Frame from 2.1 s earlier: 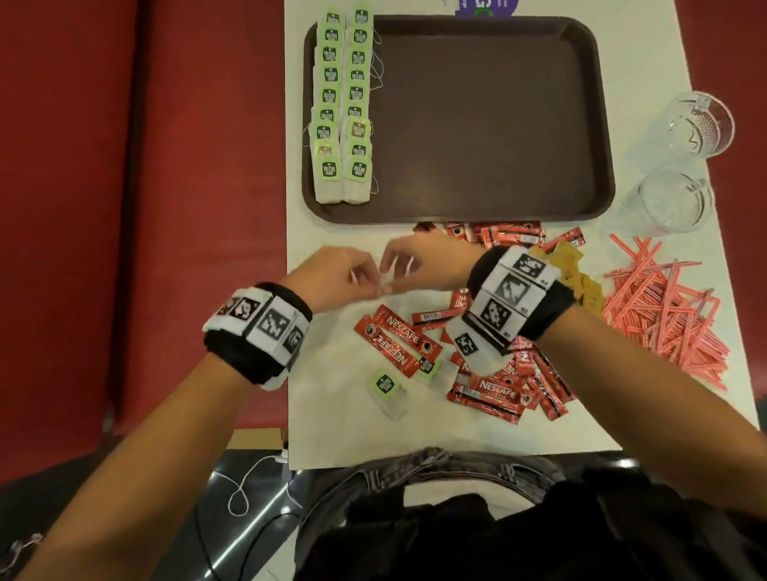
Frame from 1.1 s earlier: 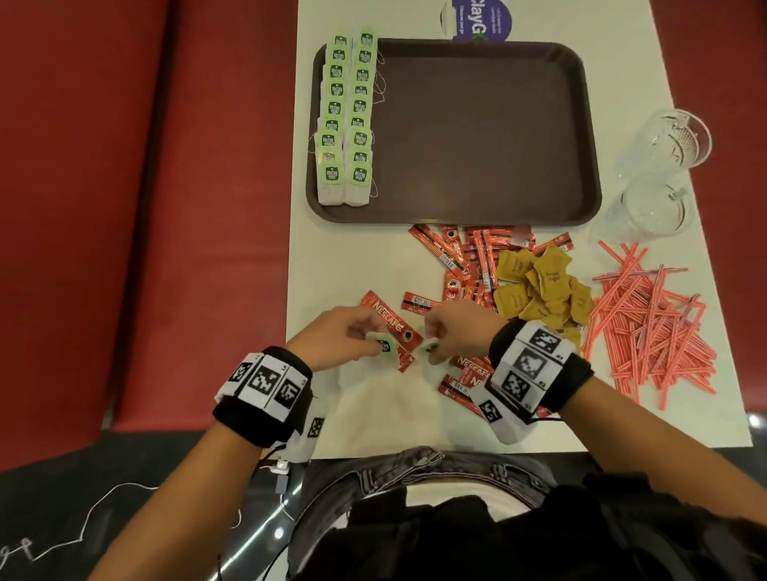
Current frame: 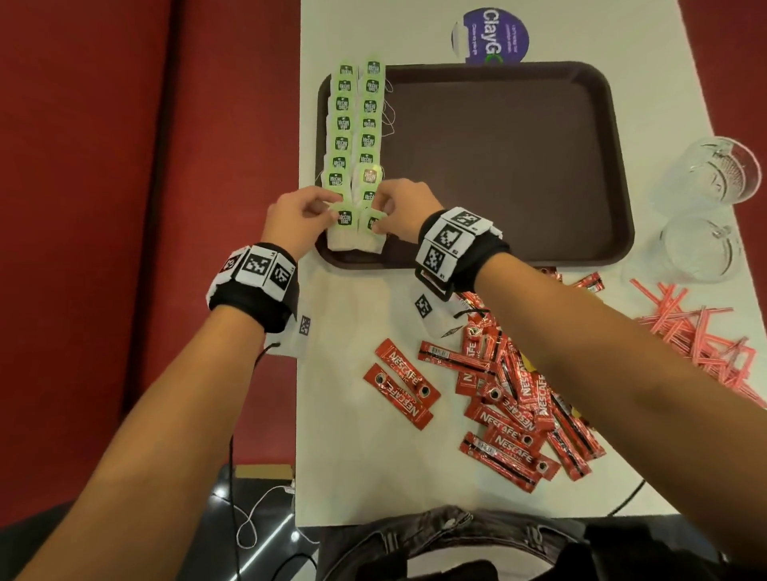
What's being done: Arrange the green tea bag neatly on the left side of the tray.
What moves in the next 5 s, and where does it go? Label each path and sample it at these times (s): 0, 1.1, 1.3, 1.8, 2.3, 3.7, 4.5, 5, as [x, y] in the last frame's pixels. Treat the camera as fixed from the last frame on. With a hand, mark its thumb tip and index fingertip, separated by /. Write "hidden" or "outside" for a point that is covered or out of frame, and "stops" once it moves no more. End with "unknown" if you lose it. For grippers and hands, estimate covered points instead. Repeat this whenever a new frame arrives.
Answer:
left hand: [336, 210]/[340, 197] [352, 245]/[342, 216] [357, 225]/[349, 193] [351, 241]/[348, 206] [352, 243]/[342, 204] [335, 241]/[339, 240] [370, 222]/[351, 176] [376, 206]/[367, 169]
right hand: [373, 224]/[374, 210] [374, 246]/[396, 205] [379, 234]/[394, 220] [384, 225]/[383, 217] [366, 246]/[385, 208] [374, 233]/[385, 203] [386, 203]/[381, 199] [387, 204]/[384, 193]

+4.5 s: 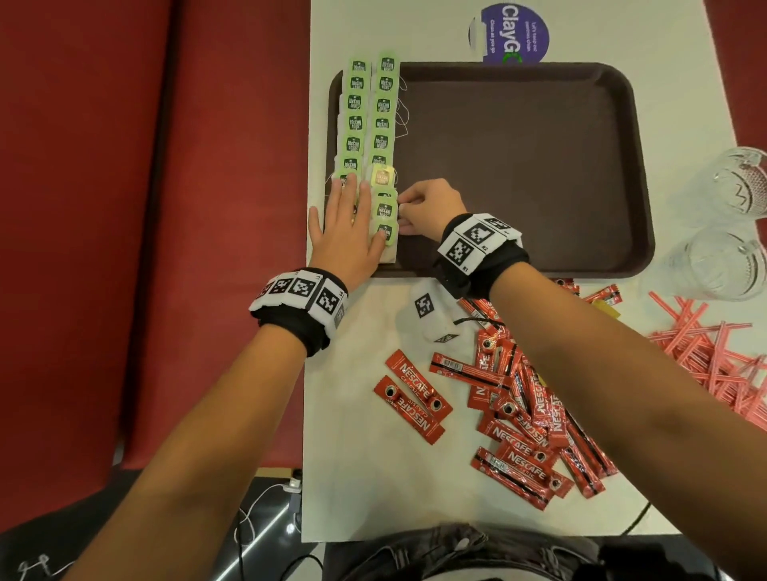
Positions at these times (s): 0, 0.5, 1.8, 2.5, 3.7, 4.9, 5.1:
left hand: [382, 228]/[363, 179] [388, 211]/[380, 172] [382, 155]/[373, 123] [374, 132]/[358, 103] [337, 119]/[321, 109] [349, 218]/[336, 194] [350, 222]/[336, 197]
right hand: [399, 208]/[393, 204] [400, 209]/[397, 198] [396, 155]/[393, 143] [397, 111]/[392, 108] [403, 126]/[405, 116] [393, 213]/[392, 188] [394, 215]/[399, 189]

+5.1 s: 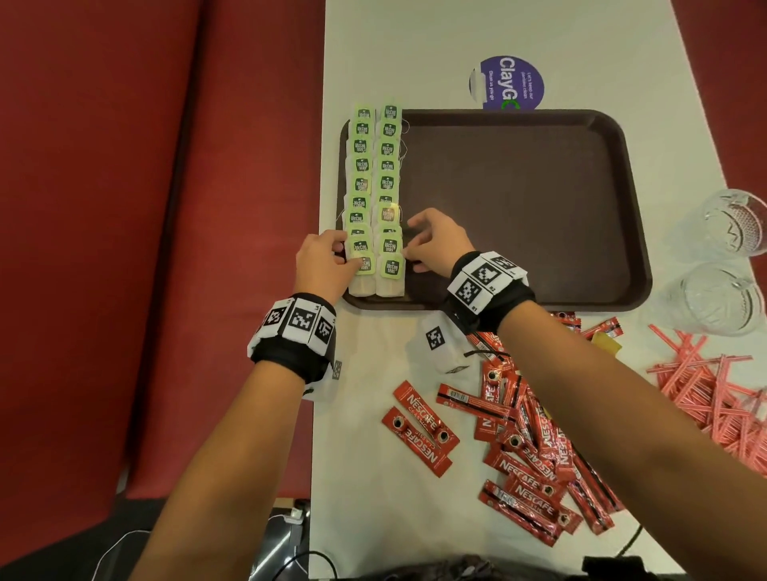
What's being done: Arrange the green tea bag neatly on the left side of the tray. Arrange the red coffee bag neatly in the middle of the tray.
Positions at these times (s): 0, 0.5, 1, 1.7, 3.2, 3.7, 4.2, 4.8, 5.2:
bunch of red Nescafe sachets: [421, 429] [421, 429] [421, 429] [421, 429] [443, 423] [448, 387] [436, 350] [490, 332] [484, 358]
small bunch of red Nescafe sachets: hidden hidden hidden hidden [466, 396] [502, 388] [480, 418] [557, 306] [520, 321]
left hand: [360, 257]/[347, 233] [355, 266]/[346, 256] [358, 286]/[347, 263] [353, 259]/[336, 238] [432, 428]/[446, 387] [447, 393]/[439, 380] [457, 352]/[441, 349] [477, 357]/[505, 324] [484, 371]/[492, 344]
right hand: [402, 250]/[406, 226] [401, 258]/[406, 239] [392, 257]/[405, 237] [403, 255]/[411, 242] [476, 397]/[453, 370] [523, 411]/[491, 387] [491, 412]/[466, 390] [540, 324]/[555, 320] [505, 366]/[531, 318]

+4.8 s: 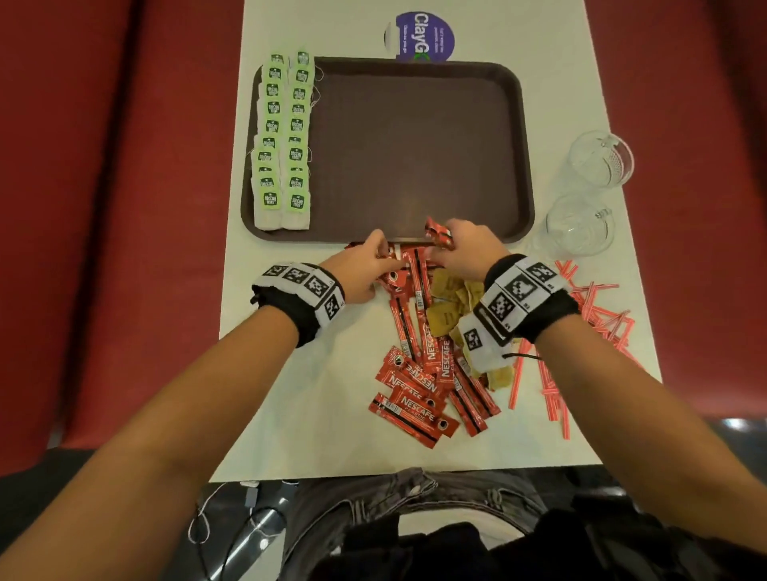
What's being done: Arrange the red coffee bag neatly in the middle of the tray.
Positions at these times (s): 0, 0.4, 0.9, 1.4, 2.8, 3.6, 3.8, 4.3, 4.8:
bunch of red Nescafe sachets: [386, 261] [380, 286] [324, 278] [309, 264] [305, 250] [264, 220] [259, 204] [265, 165] [270, 162]
small bunch of red Nescafe sachets: [439, 232] [413, 251] [379, 281] [367, 227] hidden hidden hidden hidden hidden
red Nescafe sachet: hidden hidden hidden hidden [334, 264] [332, 204] [359, 123] [346, 81] [344, 83]
left hand: [374, 285]/[402, 256] [379, 296]/[391, 275] [333, 270]/[335, 269] [332, 231]/[334, 249] [315, 209]/[327, 223] [283, 199]/[276, 187] [270, 178]/[266, 170] [273, 136]/[275, 131] [279, 135]/[282, 130]
right hand: [424, 249]/[438, 246] [397, 291]/[426, 250] [390, 289]/[396, 272] [366, 243]/[374, 240] [335, 269]/[339, 260] [344, 213]/[346, 201] [378, 131]/[374, 121] [359, 74]/[367, 67] [359, 75]/[369, 59]

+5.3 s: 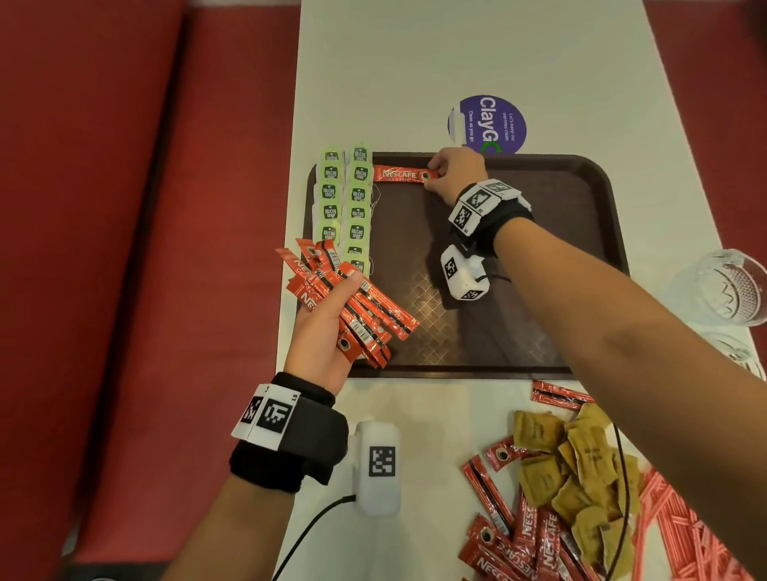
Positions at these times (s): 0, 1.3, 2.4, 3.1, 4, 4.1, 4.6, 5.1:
bunch of red Nescafe sachets: [348, 303] [344, 293] [323, 260] [304, 270] [315, 268] [315, 270] [314, 269] [327, 270]
red Nescafe sachet: hidden [386, 295] [382, 244] [405, 174] [403, 180] [403, 180] [401, 174] [404, 179]
left hand: [361, 275]/[356, 262] [358, 270]/[355, 260] [352, 242]/[349, 235] [330, 249]/[330, 246] [341, 249]/[337, 243] [341, 250]/[337, 244] [340, 250]/[336, 242] [357, 254]/[355, 248]
right hand: [428, 177]/[431, 164] [432, 163]/[438, 150] [414, 241]/[407, 227] [431, 168]/[443, 142] [418, 182]/[436, 149] [420, 187]/[434, 150] [424, 166]/[434, 138] [426, 166]/[435, 148]

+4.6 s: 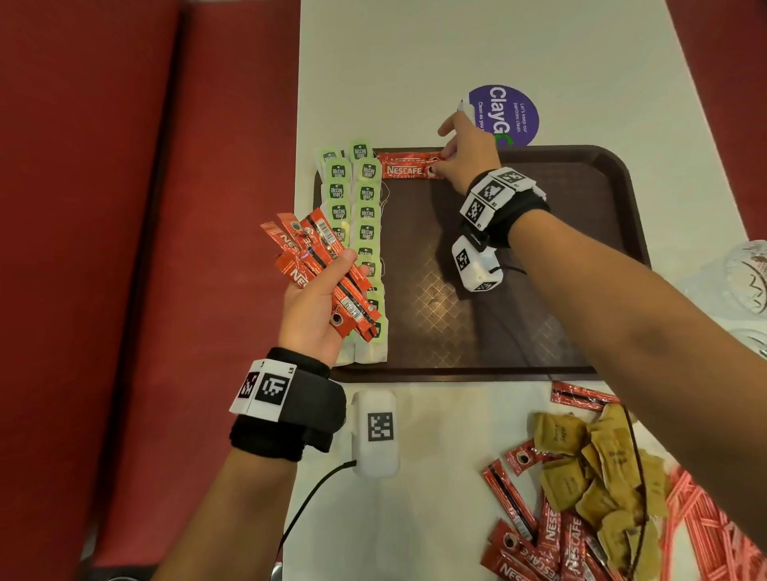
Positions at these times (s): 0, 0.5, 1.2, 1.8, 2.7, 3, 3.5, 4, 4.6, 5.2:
bunch of red Nescafe sachets: [326, 273] [339, 274] [344, 267] [370, 266] [322, 258] [324, 261] [334, 263] [335, 252] [341, 258] [378, 243]
red Nescafe sachet: hidden hidden [415, 243] [402, 223] [416, 180] [412, 176] [411, 182] [416, 188] stops
red Nescafe sachet: hidden hidden hidden hidden hidden hidden hidden [367, 274] [403, 240] [422, 198]
left hand: [353, 253]/[347, 244] [370, 256]/[367, 251] [373, 246]/[368, 238] [407, 243]/[400, 233] [352, 238]/[339, 233] [354, 240]/[341, 235] [363, 241]/[351, 232] [366, 219]/[359, 214] [375, 237]/[368, 234] [413, 229]/[408, 229]
right hand: [434, 162]/[444, 132] [437, 161]/[446, 143] [425, 252]/[420, 232] [411, 240]/[411, 227] [442, 183]/[447, 174] [432, 172]/[442, 160] [436, 170]/[448, 160] [383, 294]/[382, 267] [419, 252]/[424, 235] [428, 196]/[427, 186]

